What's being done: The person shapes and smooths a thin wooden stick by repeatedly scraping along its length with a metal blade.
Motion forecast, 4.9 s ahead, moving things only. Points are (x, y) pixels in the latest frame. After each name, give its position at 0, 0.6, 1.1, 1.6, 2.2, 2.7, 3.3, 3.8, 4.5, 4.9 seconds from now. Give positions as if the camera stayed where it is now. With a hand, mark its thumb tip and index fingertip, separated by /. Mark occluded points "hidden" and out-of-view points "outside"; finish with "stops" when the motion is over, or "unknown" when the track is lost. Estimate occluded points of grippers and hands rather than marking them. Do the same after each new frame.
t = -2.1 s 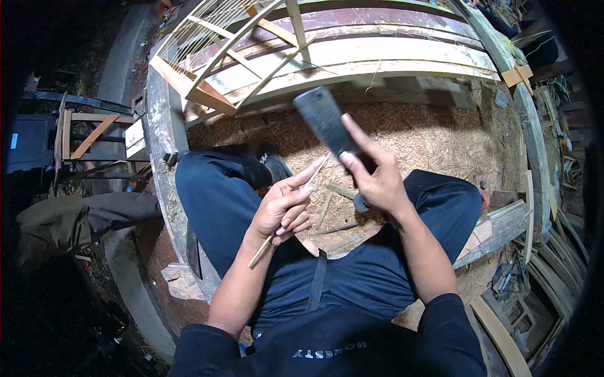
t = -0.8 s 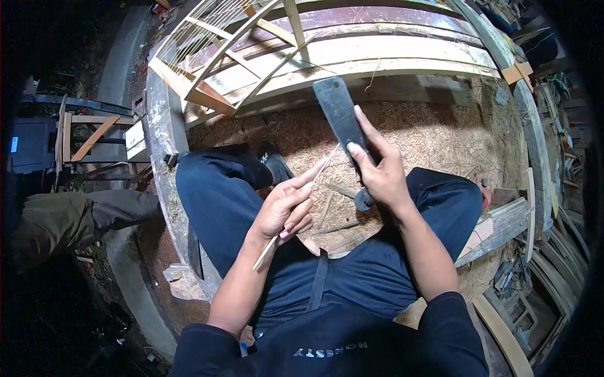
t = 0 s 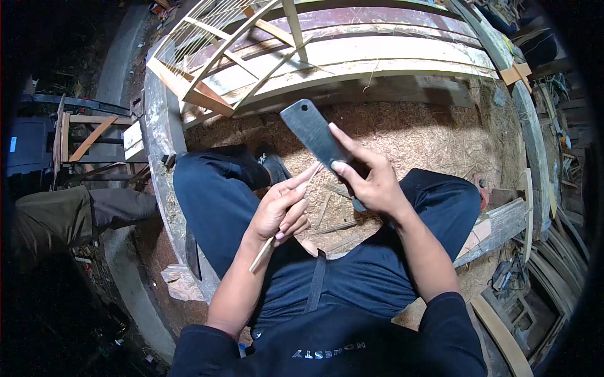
metal cleaver blade: (327, 147) (345, 129) (332, 135) (386, 115) (405, 104) (397, 97) (343, 129) (338, 133) (332, 137) (347, 131)
thin wooden stick: (293, 208) (294, 207) (295, 205) (307, 195) (325, 181) (330, 174) (329, 155) (324, 156) (322, 160) (337, 157)
right hand: (340, 165)/(334, 125) (349, 150)/(354, 110) (344, 155)/(342, 114) (363, 129)/(366, 126) (380, 111)/(389, 109) (385, 105)/(394, 87) (353, 146)/(356, 106) (346, 152)/(348, 113) (340, 154)/(339, 119) (347, 150)/(355, 109)

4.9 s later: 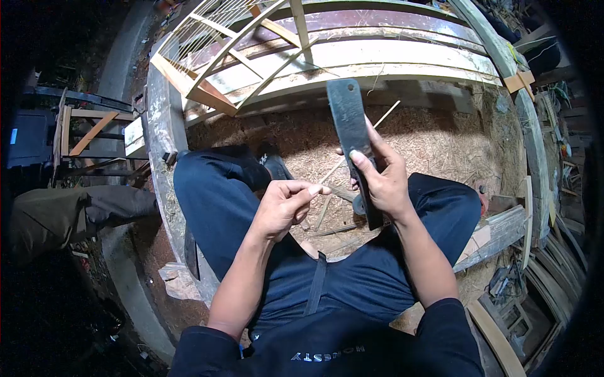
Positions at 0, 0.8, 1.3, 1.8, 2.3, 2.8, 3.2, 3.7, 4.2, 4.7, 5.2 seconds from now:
metal cleaver blade: (353, 135) (357, 134) (352, 133) (347, 136) (335, 143) (333, 150) (350, 133) (346, 134) (338, 139) (337, 144) (346, 138)
thin wooden stick: (342, 161) (335, 163) (334, 159) (331, 159) (327, 159) (324, 164) (332, 155) stops
left hand: (316, 188)/(327, 191) (310, 185)/(315, 192) (310, 184)/(315, 186) (309, 184)/(313, 177) stops
right hand: (352, 154)/(361, 113) (359, 151)/(368, 112) (357, 152)/(362, 113) (350, 162)/(350, 123) (347, 162)/(348, 123) (347, 166)/(345, 128) (355, 154)/(358, 116) (353, 154)/(359, 116) (349, 162)/(350, 123) (347, 167)/(346, 127) (354, 157)/(359, 120)

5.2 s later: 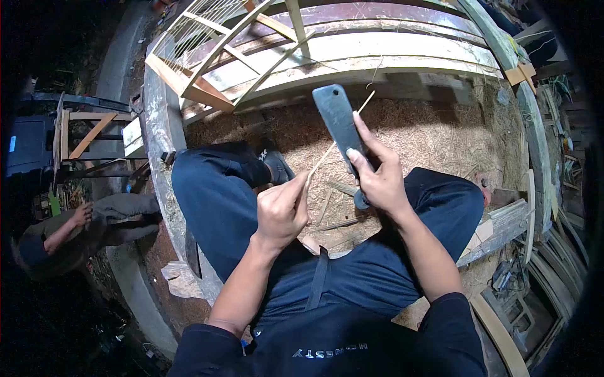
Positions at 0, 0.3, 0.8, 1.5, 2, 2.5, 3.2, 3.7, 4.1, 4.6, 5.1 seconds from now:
metal cleaver blade: (344, 133) (345, 136) (338, 137) (324, 149) (324, 152) (328, 149) (350, 129) (354, 125) (341, 137) stops
thin wooden stick: (328, 152) (330, 156) (330, 157) (339, 144) (339, 143) (322, 164) (330, 154) (331, 156) (329, 163) stops
left hand: (308, 183)/(309, 173) (308, 186)/(311, 176) (308, 184)/(310, 173) (308, 181)/(312, 173) (308, 179)/(310, 175) (309, 176)/(313, 180) (307, 179)/(308, 188) stops
right hand: (353, 153)/(357, 115) (356, 151)/(359, 112) (350, 157)/(351, 117) (343, 160)/(342, 122) (339, 169)/(336, 131) (342, 167)/(339, 129) (357, 149)/(360, 108) (359, 143)/(364, 106) (351, 154)/(352, 116) stops

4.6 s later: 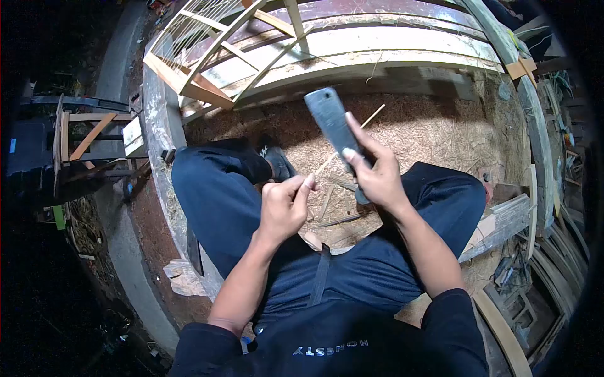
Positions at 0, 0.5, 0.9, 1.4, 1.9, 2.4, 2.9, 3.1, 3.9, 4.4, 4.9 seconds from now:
metal cleaver blade: (339, 135) (340, 131) (333, 136) (336, 132) (344, 129) (344, 127) (348, 127) (354, 124) (334, 138) (377, 112) (393, 107)
thin wooden stick: (330, 159) (330, 156) (326, 157) (328, 154) (330, 154) (330, 150) (332, 151) (332, 152) (329, 155) (347, 146) (354, 147)
left hand: (311, 178)/(312, 185) (310, 175)/(311, 185) (311, 174)/(313, 184) (310, 175)/(312, 177) (313, 175)/(316, 175) (314, 173)/(315, 169) (314, 174)/(315, 167) (313, 176)/(314, 170) (314, 176)/(315, 169) (317, 174)/(319, 170) (320, 176)/(323, 176)
right hand: (349, 151)/(348, 110) (350, 150)/(352, 110) (348, 152)/(347, 114) (346, 153)/(347, 115) (354, 148)/(354, 110) (354, 148)/(354, 108) (357, 146)/(362, 107) (359, 141)/(363, 104) (348, 153)/(345, 116) (375, 131)/(386, 93) (388, 126)/(403, 89)

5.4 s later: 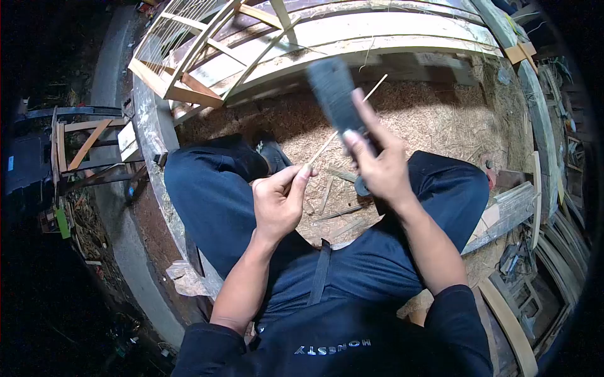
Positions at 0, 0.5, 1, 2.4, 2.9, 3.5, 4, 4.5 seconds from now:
metal cleaver blade: (343, 115) (385, 97) (372, 102) (293, 156) (305, 134) (404, 88) (385, 92) (296, 144)
thin wooden stick: (329, 141) (345, 143) (337, 158) (308, 140) (315, 152) (317, 158) (320, 155) (304, 153)
left hand: (305, 169)/(311, 170) (308, 173)/(318, 186) (326, 181)/(334, 154) (290, 171)/(307, 156) (298, 175)/(316, 148) (295, 177)/(316, 149) (305, 172)/(319, 148) (298, 166)/(308, 141)
right hand: (345, 141)/(347, 98) (380, 113)/(398, 73) (370, 119)/(388, 77) (321, 178)/(297, 156) (331, 166)/(313, 138) (412, 91)/(388, 94) (402, 104)/(371, 103) (326, 175)/(318, 153)

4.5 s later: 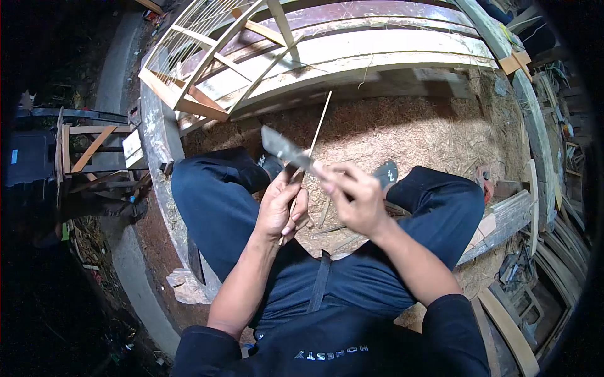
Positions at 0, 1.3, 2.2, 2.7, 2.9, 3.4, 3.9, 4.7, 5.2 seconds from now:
metal cleaver blade: (298, 157) (297, 159) (314, 138) (317, 138) (301, 158) (306, 146) (312, 137) (415, 108) (286, 178)
thin wooden stick: (306, 166) (310, 169) (311, 171) (310, 169) (309, 167) (309, 168) (310, 167) (345, 161) (308, 154)
left hand: (299, 178)/(309, 155) (302, 180)/(311, 160) (306, 183)/(317, 165) (305, 183)/(316, 180) (301, 179)/(310, 186) (299, 181)/(311, 164) (301, 185)/(308, 162) (321, 193)/(330, 170) (294, 184)/(304, 167)
right hand: (326, 186)/(318, 166) (322, 179)/(314, 158) (334, 168)/(327, 145) (337, 164)/(333, 139) (324, 181)/(318, 158) (330, 171)/(324, 150) (335, 164)/(330, 141) (382, 116)/(390, 96) (310, 197)/(300, 173)

